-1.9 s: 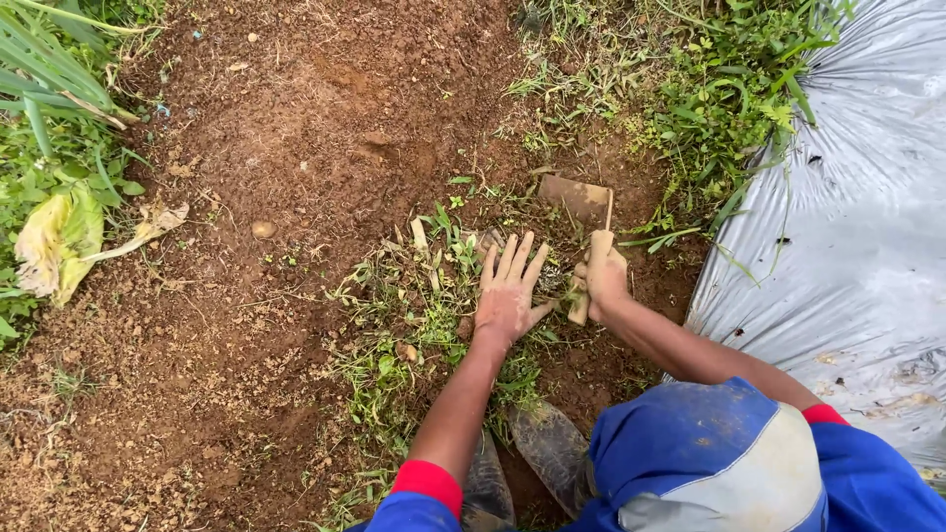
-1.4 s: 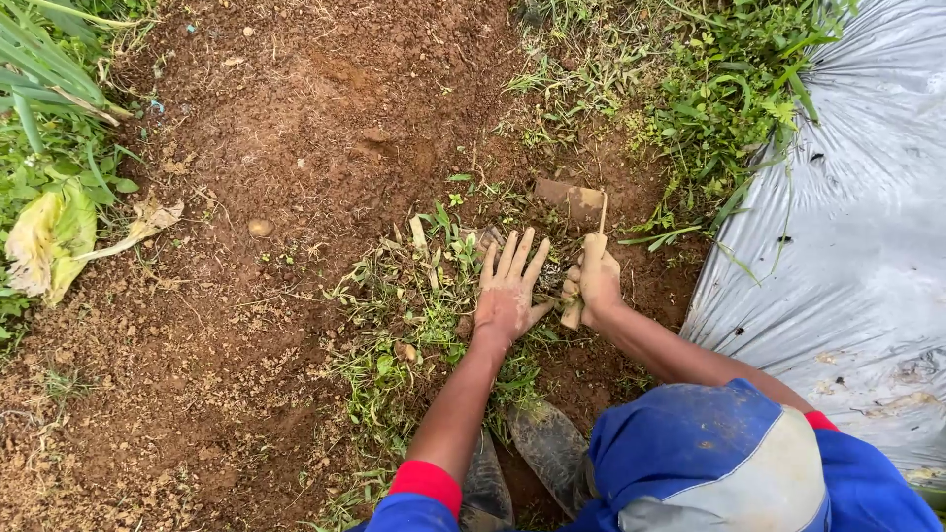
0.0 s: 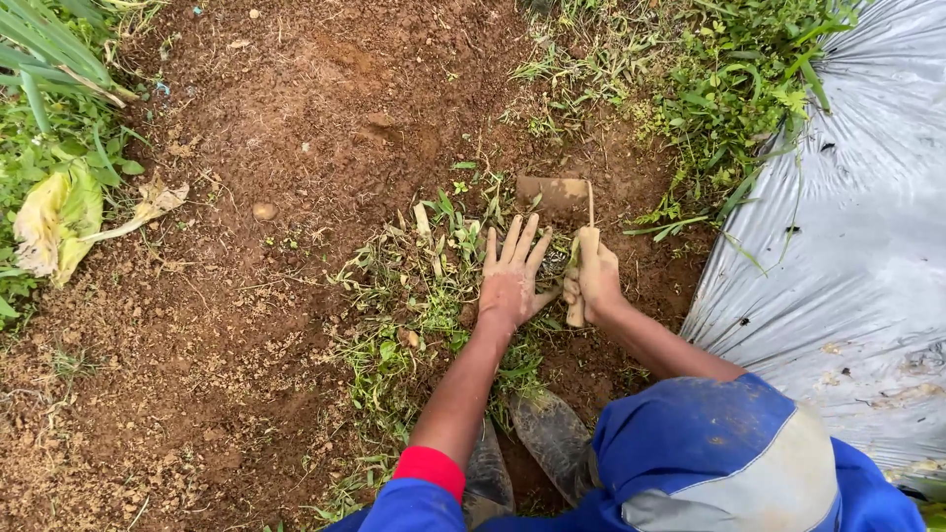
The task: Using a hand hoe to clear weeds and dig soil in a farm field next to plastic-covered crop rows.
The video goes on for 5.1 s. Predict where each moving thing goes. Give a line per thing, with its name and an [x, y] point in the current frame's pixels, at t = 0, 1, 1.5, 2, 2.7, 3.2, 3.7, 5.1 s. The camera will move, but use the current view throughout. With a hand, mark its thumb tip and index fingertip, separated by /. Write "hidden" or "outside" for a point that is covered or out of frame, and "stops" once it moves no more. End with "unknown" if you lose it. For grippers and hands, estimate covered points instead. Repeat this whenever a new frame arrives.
hand hoe with wooden handle: [578, 219] [657, 174] [656, 176] [658, 174] [657, 173] [621, 246] [664, 198] [552, 180]
left hand: [562, 291]/[547, 233] [536, 205]/[550, 197] [549, 191]/[552, 190] [538, 188]/[554, 187] [521, 208]/[529, 208] [523, 210]/[530, 204] [525, 207]/[532, 200] [506, 253]/[523, 232]
right hand: [583, 228]/[576, 252] [649, 196]/[633, 219] [650, 197]/[631, 219] [651, 199]/[632, 220] [656, 196]/[637, 214] [624, 256]/[625, 278] [665, 214]/[661, 229] [556, 192]/[558, 213]

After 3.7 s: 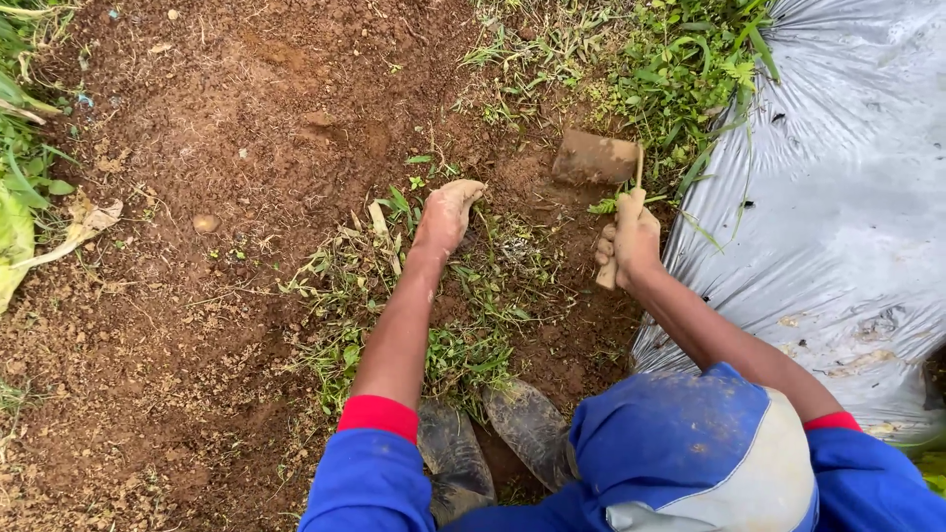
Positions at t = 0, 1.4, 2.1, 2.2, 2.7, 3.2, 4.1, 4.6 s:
hand hoe with wooden handle: [618, 180] [504, 169] [526, 167] [572, 127] [609, 107] [644, 33] [631, 64] [616, 71]
left hand: [481, 197]/[489, 190] [464, 246]/[479, 223] [499, 257]/[485, 213] [510, 264]/[487, 212] [509, 286]/[487, 193] [506, 281]/[488, 190] stops
right hand: [620, 197]/[618, 212] [509, 181]/[513, 202] [539, 187]/[538, 206] [576, 145]/[574, 162] [614, 116]/[615, 130] [645, 52]/[641, 64] [632, 85]/[628, 95] [621, 93]/[613, 106]

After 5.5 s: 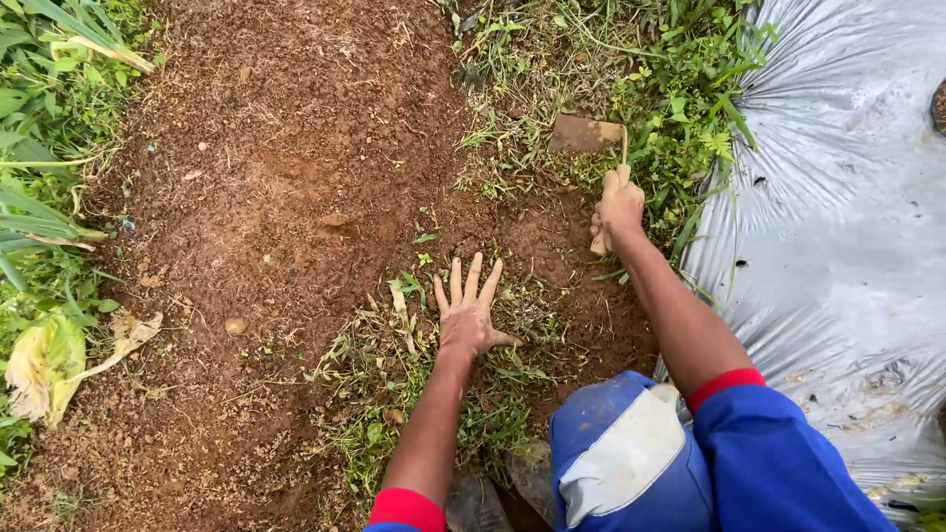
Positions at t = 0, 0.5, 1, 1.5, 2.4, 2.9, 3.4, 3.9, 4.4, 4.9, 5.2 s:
hand hoe with wooden handle: [606, 154] [600, 169] [549, 271] [607, 128] [599, 167] [545, 273] [600, 101] [585, 117] [550, 258] [592, 136] [598, 117]
right hand: [607, 176]/[603, 191] [584, 201]/[578, 225] [561, 294]/[549, 313] [607, 152]/[603, 167] [589, 188]/[582, 216] [545, 301]/[539, 324] [611, 109]/[596, 130] [575, 134]/[567, 159] [557, 282]/[553, 308] [598, 146]/[587, 167] [590, 140]/[585, 159]

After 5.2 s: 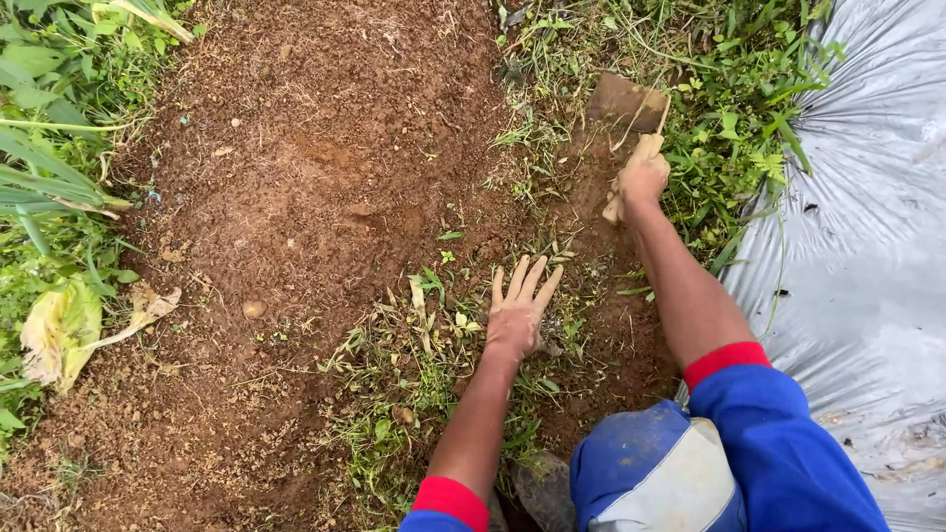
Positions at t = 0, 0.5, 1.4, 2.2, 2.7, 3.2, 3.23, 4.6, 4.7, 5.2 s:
hand hoe with wooden handle: [637, 124] [648, 134] [626, 138] [608, 177] [574, 259] [658, 105] [665, 99] [603, 93] [584, 78] [587, 245]
left hand: [528, 335]/[560, 270] [526, 330]/[559, 267] [526, 330]/[562, 267] [522, 332]/[564, 265] [534, 336]/[556, 260] [535, 338]/[558, 261] [533, 336]/[559, 261] [536, 339]/[559, 259] [555, 354]/[555, 261] [542, 349]/[560, 264]
right hand: [627, 148]/[618, 166] [657, 146]/[642, 166] [640, 144]/[633, 169] [609, 197]/[601, 216] [572, 285]/[567, 308] [666, 129]/[641, 152] [661, 127]/[637, 150] [617, 110]/[605, 141] [597, 90]/[591, 118] [579, 259]/[569, 281]

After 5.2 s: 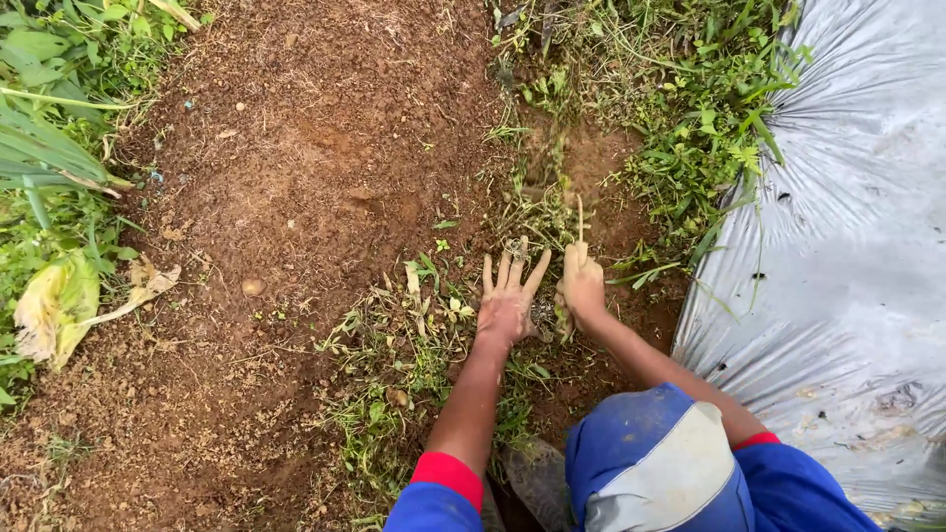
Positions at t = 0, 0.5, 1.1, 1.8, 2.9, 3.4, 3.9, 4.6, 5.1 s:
hand hoe with wooden handle: [576, 233] [568, 246] [535, 137] [519, 235] [541, 249] [600, 104] [583, 101] [542, 229] [585, 169]
left hand: [532, 333]/[550, 249] [525, 327]/[544, 257] [528, 324]/[537, 263] [557, 350]/[536, 278] [540, 289]/[512, 240] [543, 288]/[516, 248] [541, 284]/[518, 248] [549, 305]/[526, 259] [552, 294]/[526, 256]
right hand: [569, 247]/[559, 269] [566, 265]/[566, 294] [545, 171]/[536, 195] [535, 274]/[530, 288] [544, 293]/[541, 312] [605, 134]/[586, 158] [582, 142]/[570, 159] [552, 258]/[555, 278] [582, 192]/[577, 213]

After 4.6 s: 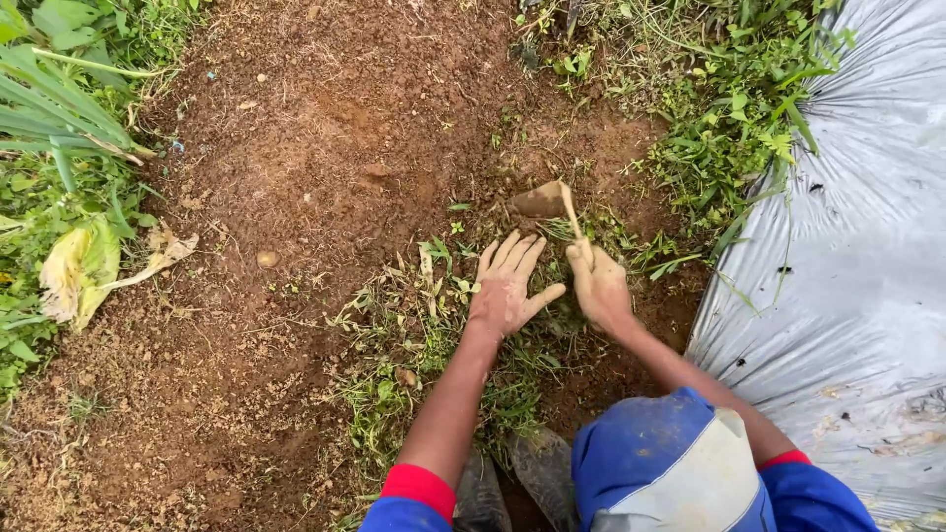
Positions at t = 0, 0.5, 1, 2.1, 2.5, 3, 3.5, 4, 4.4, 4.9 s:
hand hoe with wooden handle: [560, 216] [607, 157] [582, 218] [561, 212] [577, 261] [636, 202] [609, 300] [515, 272] [500, 208] [608, 191]
pile of uprooted weeds: [443, 340] [443, 340] [443, 340] [443, 340] [443, 340] [443, 340] [443, 340] [468, 326] [458, 339] [459, 338]
left hand: [564, 292]/[542, 245] [567, 281]/[543, 242] [567, 281]/[551, 230] [568, 281]/[551, 240] [576, 299]/[554, 253] [595, 332]/[555, 258] [566, 356]/[560, 265] [474, 335]/[495, 253] [453, 333]/[456, 261] [515, 367]/[528, 294]
right hand: [569, 245]/[570, 266] [603, 180]/[596, 202] [582, 248]/[574, 268] [565, 237]/[566, 259] [577, 294]/[566, 314] [618, 226]/[614, 252] [589, 314]/[584, 335] [507, 314]/[514, 331] [509, 260]/[523, 270] [608, 211]/[601, 233]

